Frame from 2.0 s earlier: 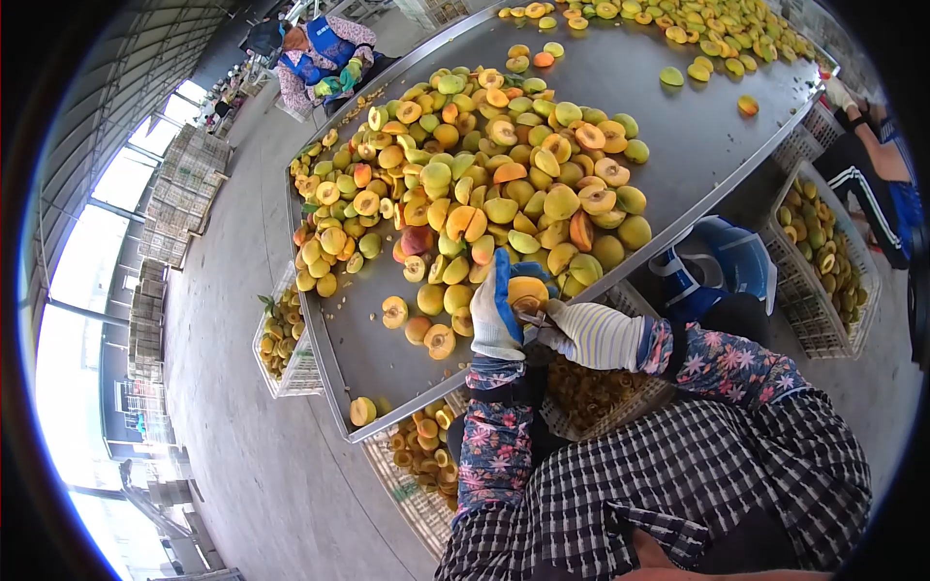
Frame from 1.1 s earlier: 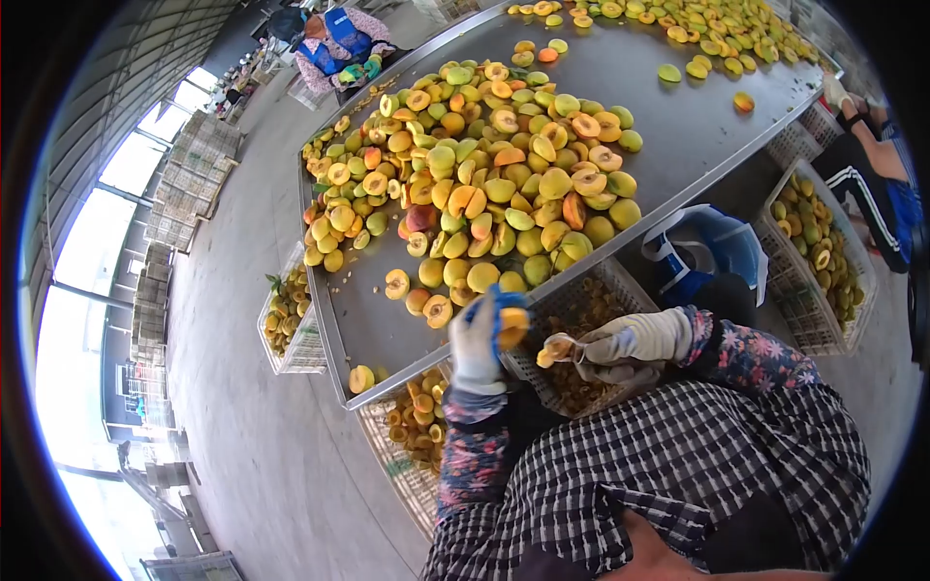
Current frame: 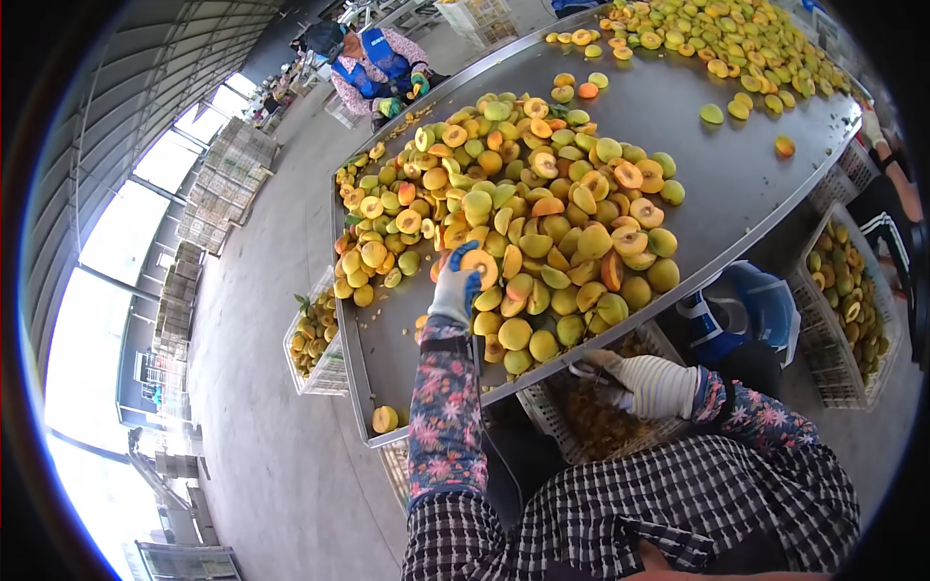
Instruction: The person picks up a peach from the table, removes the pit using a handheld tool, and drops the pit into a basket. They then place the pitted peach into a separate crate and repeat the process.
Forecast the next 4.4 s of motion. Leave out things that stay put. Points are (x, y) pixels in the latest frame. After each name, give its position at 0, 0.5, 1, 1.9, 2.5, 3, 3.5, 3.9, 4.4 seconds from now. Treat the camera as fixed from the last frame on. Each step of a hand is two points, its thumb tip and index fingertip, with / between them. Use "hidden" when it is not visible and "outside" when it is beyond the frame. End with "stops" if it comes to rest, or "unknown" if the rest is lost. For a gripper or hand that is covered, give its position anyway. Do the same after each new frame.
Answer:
metal pitting tool: (587, 372) (558, 311) (564, 303) (575, 342) (581, 334) (577, 341) (572, 348) (569, 360) (579, 370)
yellow peach half: (478, 269) (526, 323) (556, 328) (559, 336) (558, 327) (557, 334) (563, 332) (563, 344) hidden
left hand: (477, 275)/(478, 247) (474, 311)/(507, 283) (553, 324)/(549, 289) (566, 327)/(544, 299) (512, 323)/(535, 287) (511, 309)/(557, 300) (534, 305)/(564, 307) (535, 307)/(567, 308) (564, 316)/(580, 321)
right hand: (606, 393)/(585, 359) (557, 358)/(566, 322) (567, 336)/(578, 317) (584, 361)/(593, 344) (583, 358)/(580, 342) (589, 359)/(592, 346) (573, 374)/(573, 369) (572, 362)/(575, 388) (579, 385)/(588, 401)

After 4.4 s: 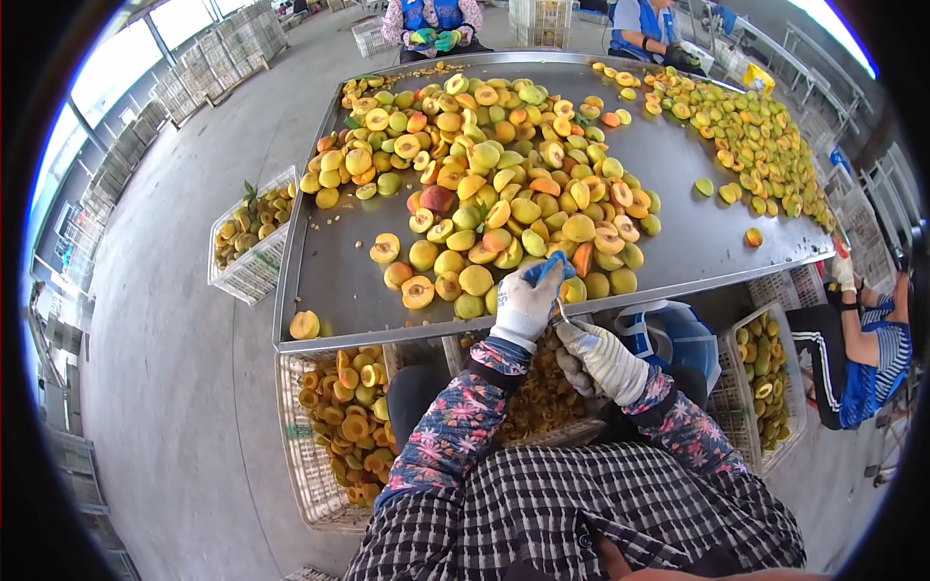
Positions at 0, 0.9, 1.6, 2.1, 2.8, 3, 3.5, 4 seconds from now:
metal pitting tool: (562, 312) (558, 361) (522, 355) (527, 364) (527, 360) (530, 361) (512, 363) (525, 369)
left hand: (562, 261)/(568, 275) (346, 408)/(331, 407) (374, 442)/(357, 430) (324, 398)/(299, 391) (352, 442)/(329, 425) (386, 484)/(370, 472) (418, 476)/(416, 473) (371, 445)/(378, 448)
right hand: (562, 324)/(559, 347) (569, 382)/(553, 348) (520, 374)/(520, 342) (534, 382)/(522, 352) (520, 376)/(525, 345) (519, 378)/(528, 348) (519, 375)/(509, 341) (530, 385)/(525, 359)

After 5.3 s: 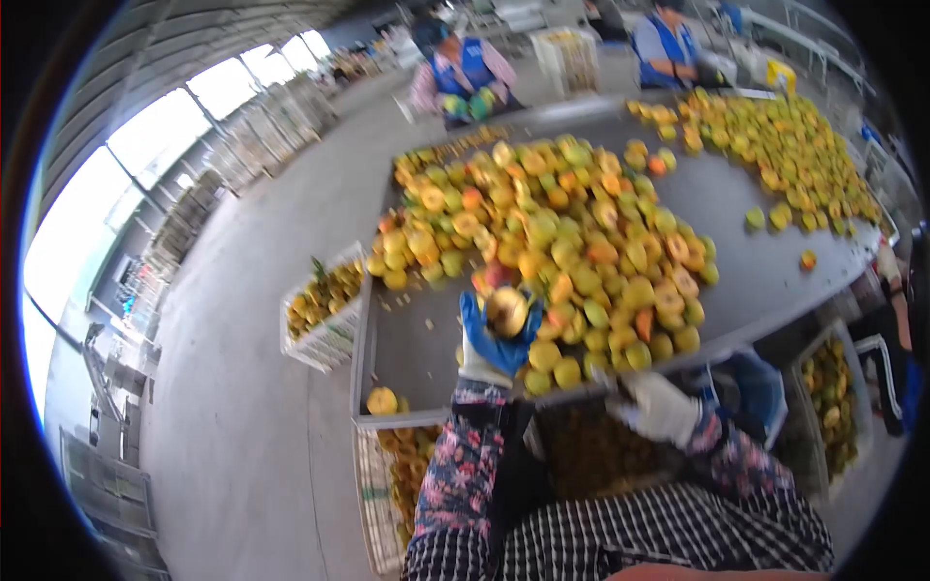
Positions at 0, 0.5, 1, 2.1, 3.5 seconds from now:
metal pitting tool: (610, 383) (612, 341) (605, 354) (617, 343) (602, 356)
yellow peach half: (506, 309) (599, 334) (596, 343) (601, 344) (593, 347)
left hand: (467, 294)/(504, 285) (575, 317)/(597, 303) (570, 320)/(591, 317) (577, 321)/(597, 315) (586, 329)/(591, 320)
right hand: (613, 406)/(609, 383) (620, 365)/(629, 345) (605, 374)/(619, 360) (614, 366)/(622, 352) (604, 377)/(616, 358)

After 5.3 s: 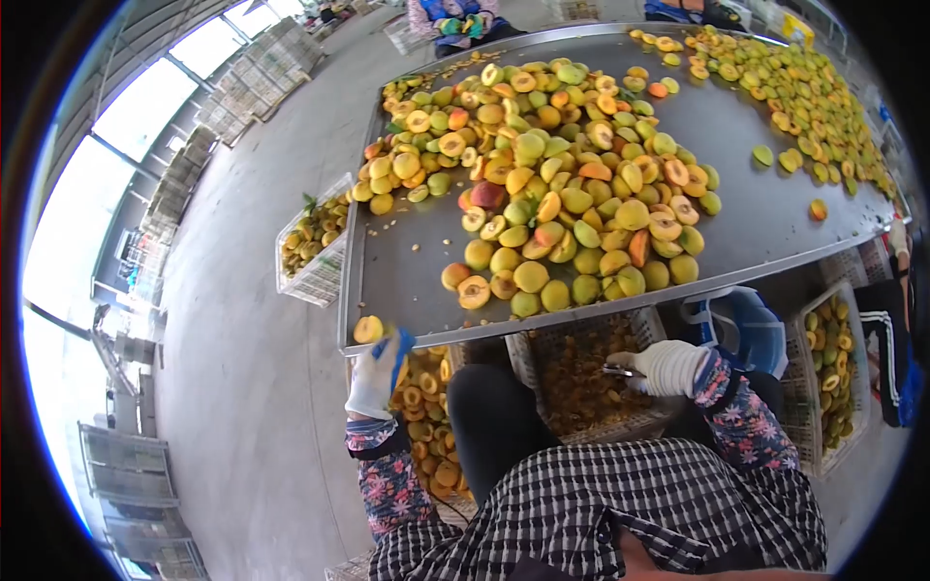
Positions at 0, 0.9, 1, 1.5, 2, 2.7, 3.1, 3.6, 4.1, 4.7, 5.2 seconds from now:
metal pitting tool: (622, 370) (595, 333) (597, 320) (593, 280) (592, 303) (588, 305) (583, 312) (585, 309) (588, 312) (589, 316) (598, 315)
orange-yellow peach half: (474, 292) (454, 241) (478, 240) (581, 273) (579, 295) (582, 291) (574, 301) (576, 298) (577, 290) (583, 290) (592, 301)
left hand: (396, 332)/(402, 327) (455, 239)/(451, 224) (470, 231)/(469, 214) (591, 275)/(584, 246) (584, 275)/(584, 273) (560, 249)/(589, 268) (575, 271)/(575, 272) (570, 261)/(581, 262) (551, 259)/(581, 260) (573, 269)/(578, 254) (563, 259)/(597, 269)
right hand: (629, 383)/(613, 363) (603, 356)/(590, 325) (602, 340)/(587, 313) (599, 303)/(611, 284) (596, 324)/(605, 308) (590, 329)/(583, 313) (587, 330)/(581, 319) (584, 332)/(582, 318) (590, 324)/(588, 319) (587, 322)/(585, 315) (606, 325)/(600, 355)

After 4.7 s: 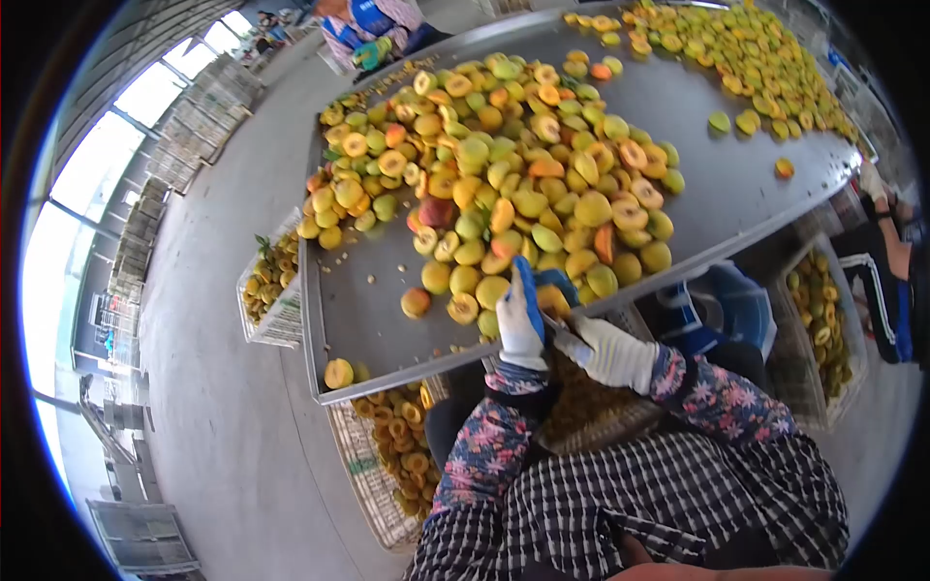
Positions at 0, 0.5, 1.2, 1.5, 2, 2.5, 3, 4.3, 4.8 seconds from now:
metal pitting tool: (561, 331) (571, 333) (600, 349) (608, 353) (645, 384) (599, 392) (591, 365) (562, 328) (575, 331)
orange-yellow peach half: (551, 304) (562, 317) (598, 323) (597, 331) (452, 383) hidden hidden hidden hidden
red-blushed peach half: (416, 302) (416, 302) (416, 302) (416, 302) (416, 302) (414, 302) (422, 296) (546, 318) (555, 315)
left hand: (536, 282)/(539, 264) (523, 279)/(562, 281) (566, 275)/(597, 283) (566, 282)/(598, 293) (423, 354)/(449, 344) (418, 307)/(396, 283) (392, 297)/(420, 273) (517, 294)/(543, 287) (514, 308)/(548, 278)
right hand: (560, 338)/(557, 329) (581, 344)/(579, 374) (606, 365)/(601, 384) (623, 360)/(607, 395) (655, 402)/(648, 371) (624, 407)/(604, 375) (604, 393)/(607, 364) (572, 357)/(567, 345) (579, 364)/(571, 354)

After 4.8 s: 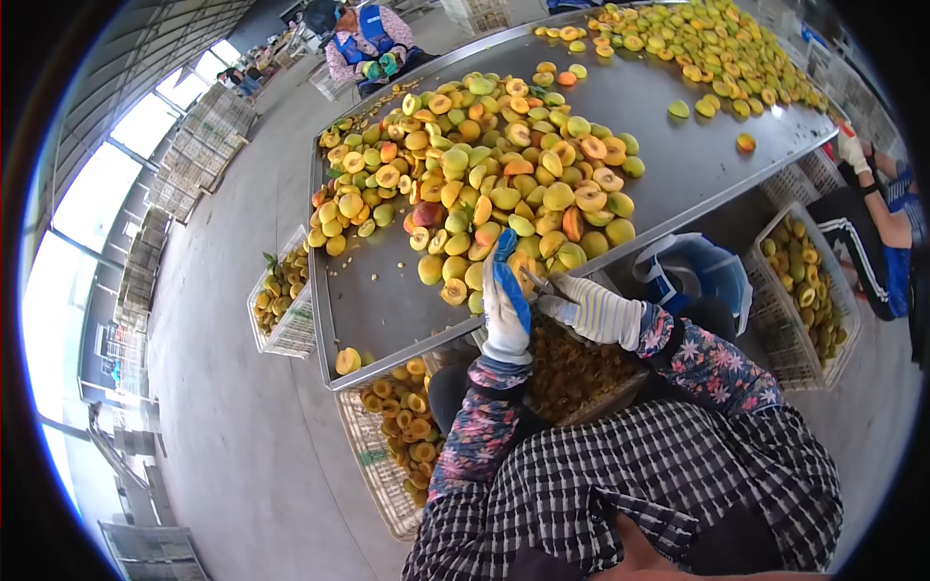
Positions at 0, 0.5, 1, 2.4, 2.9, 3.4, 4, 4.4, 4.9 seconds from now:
metal pitting tool: (539, 285) (538, 308) (548, 305) (567, 336) (551, 270) (554, 282) (551, 290) (549, 292) (564, 287)
red-blushed peach half: (525, 277) (526, 301) (535, 293) hidden hidden hidden hidden hidden hidden
yellow-green peach half: (453, 292) (453, 292) (453, 292) hidden (534, 261) (545, 271) (546, 275) (546, 279) (560, 278)
left hand: (484, 265)/(513, 246) (525, 271)/(534, 268) (508, 252)/(544, 262) (452, 293)/(442, 285) (494, 240)/(524, 240) (514, 242)/(542, 252) (527, 247)/(547, 261) (519, 245)/(546, 260) (535, 242)/(565, 262)
right hand: (544, 312)/(539, 305) (546, 328)/(542, 326) (558, 309)/(557, 334) (573, 355)/(567, 333) (559, 294)/(561, 275) (563, 312)/(570, 286) (559, 308)/(563, 297) (554, 305)/(553, 315) (572, 295)/(575, 323)

